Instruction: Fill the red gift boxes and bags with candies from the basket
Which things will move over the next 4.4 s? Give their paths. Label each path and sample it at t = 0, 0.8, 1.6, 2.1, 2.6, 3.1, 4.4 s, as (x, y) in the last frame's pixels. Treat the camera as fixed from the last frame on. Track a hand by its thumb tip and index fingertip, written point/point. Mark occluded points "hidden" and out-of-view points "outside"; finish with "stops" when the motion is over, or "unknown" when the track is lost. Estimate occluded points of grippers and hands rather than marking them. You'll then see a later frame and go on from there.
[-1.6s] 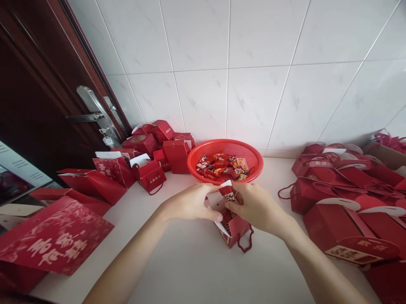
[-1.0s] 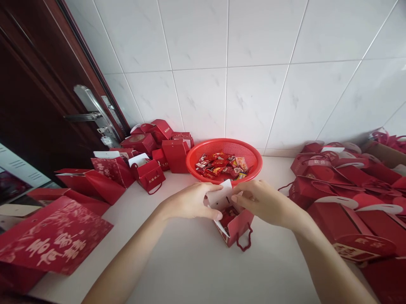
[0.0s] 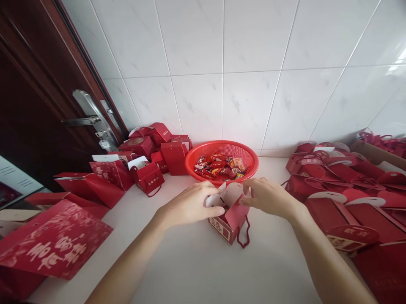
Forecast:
red gift box with gold characters and cord handles: (230, 219) (231, 219) (227, 215) (227, 216) (228, 217) (229, 218) (255, 226)
left hand: (223, 210)/(220, 203) (227, 225)/(228, 219) (229, 209)/(228, 195) (229, 202)/(228, 203) (227, 202)/(221, 203) (227, 205)/(218, 203) (259, 184)/(256, 166)
right hand: (243, 198)/(247, 199) (239, 204)/(242, 201) (246, 206)/(243, 214) (246, 202)/(244, 205) (247, 204)/(245, 202) (245, 213)/(244, 210) (239, 187)/(239, 189)

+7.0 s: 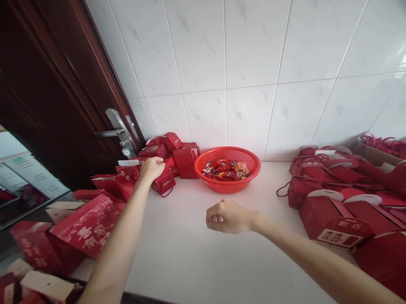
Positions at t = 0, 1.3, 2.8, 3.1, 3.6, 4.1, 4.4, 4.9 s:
small red gift box with white lining: hidden (240, 207) (228, 215) stops
right hand: (213, 226)/(213, 229) (245, 200)/(252, 200) (249, 190)/(252, 211) (246, 202)/(252, 216) (245, 203)/(251, 215) stops

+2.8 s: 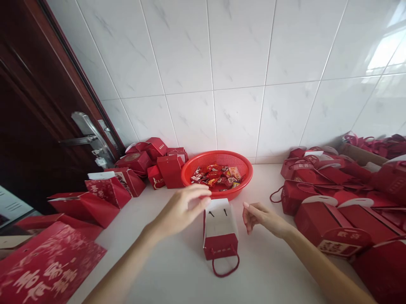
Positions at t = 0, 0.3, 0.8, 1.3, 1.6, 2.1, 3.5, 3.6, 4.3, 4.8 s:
red snack packet with white edges: hidden hidden hidden hidden hidden hidden (224, 164) (230, 167) (235, 171) (236, 170)
left hand: (209, 198)/(213, 195) (209, 179)/(206, 178) (213, 188)/(210, 179) (214, 170)/(212, 169) (211, 173)/(208, 173) (210, 179)/(207, 178) (227, 162)/(224, 160) (228, 163)/(225, 160) unknown
right hand: (242, 203)/(246, 225) (239, 215)/(246, 230) (238, 217)/(246, 228) (238, 217)/(245, 227) (236, 217)/(244, 227) (236, 218)/(244, 227) (235, 163)/(233, 163) (232, 165)/(232, 166) (234, 163)/(233, 165) (237, 160)/(234, 162)

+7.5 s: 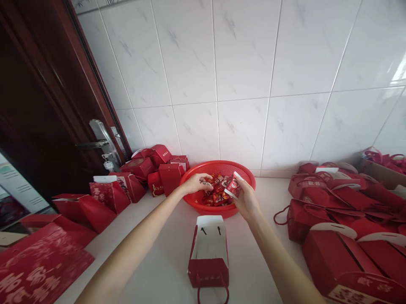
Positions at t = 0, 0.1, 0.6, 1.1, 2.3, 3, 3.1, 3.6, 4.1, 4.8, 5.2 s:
red snack packet with white edges: (233, 187) (233, 187) (233, 186) (233, 187) (233, 187) (234, 186) (234, 186) (234, 186) (235, 187) (225, 191) (224, 194)
orange-red wrapped candy: hidden hidden hidden hidden hidden hidden hidden (209, 181) (209, 181) (206, 185) (204, 189)
left hand: (213, 190)/(213, 181) (214, 189)/(213, 182) (211, 192)/(207, 193) (211, 195)/(209, 194) (217, 185)/(230, 176) (209, 209)/(210, 206) (209, 208)/(210, 203) (213, 183)/(215, 179) (210, 183)/(210, 179) (208, 178)/(209, 181) (211, 178)/(211, 186)
right hand: (233, 176)/(233, 176) (233, 176)/(232, 175) (233, 176)/(234, 178) (234, 176)/(233, 176) (233, 176)/(233, 177) (233, 177)/(236, 180) (233, 176)/(236, 180) (233, 176)/(234, 178) (232, 176)/(233, 179) (216, 180)/(224, 188) (213, 188)/(218, 187)

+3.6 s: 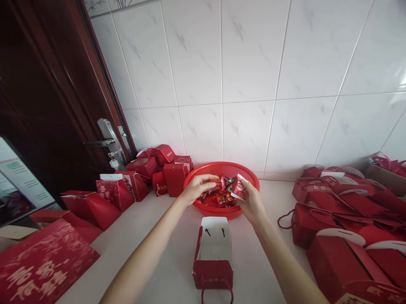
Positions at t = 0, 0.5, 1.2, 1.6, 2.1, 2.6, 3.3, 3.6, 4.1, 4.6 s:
red snack packet with white edges: (239, 187) (240, 189) (231, 192) (230, 195) (235, 194) (238, 190) (242, 190) (240, 190) (237, 191) (244, 189)
orange-red wrapped candy: (214, 182) (215, 182) (213, 186) (211, 190) (214, 183) (214, 192) (220, 234) (214, 244) stops
dark wrapped candy: (231, 183) (231, 185) hidden hidden hidden hidden hidden hidden (223, 192) (217, 187)
left hand: (218, 184)/(219, 180) (215, 184)/(215, 180) (215, 179)/(215, 182) (217, 179)/(217, 187) (220, 186)/(216, 175) (215, 200)/(217, 196) (213, 229)/(228, 236) (211, 222)/(224, 230) (228, 204)/(231, 196) (216, 187)/(216, 194)
right hand: (238, 178)/(239, 180) (238, 177)/(238, 181) (222, 181)/(230, 189) (220, 189)/(224, 188) (223, 185)/(228, 185) (229, 179)/(233, 182) (232, 178)/(237, 184) (230, 179)/(236, 185) (229, 178)/(231, 183) (232, 178)/(238, 179)

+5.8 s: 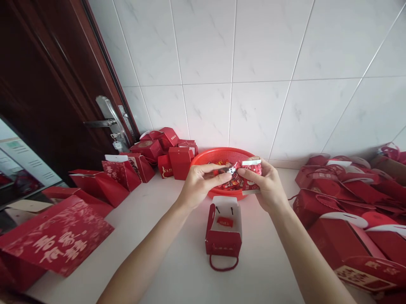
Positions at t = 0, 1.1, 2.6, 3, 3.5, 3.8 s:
red snack packet with white edges: (251, 176) (254, 175) (241, 183) (244, 178) stops
pink-red candy packet with round white label: hidden hidden hidden (233, 179) (234, 164) (230, 171)
left hand: (235, 175)/(233, 172) (230, 168)/(235, 173) (222, 207)/(223, 208) (235, 184)/(223, 200) (233, 173)/(235, 181) (228, 168)/(228, 171)
right hand: (239, 169)/(243, 165) (241, 166)/(248, 165) (230, 178)/(233, 178) (237, 164)/(234, 164) (237, 169)/(241, 165) (232, 174)/(237, 170)

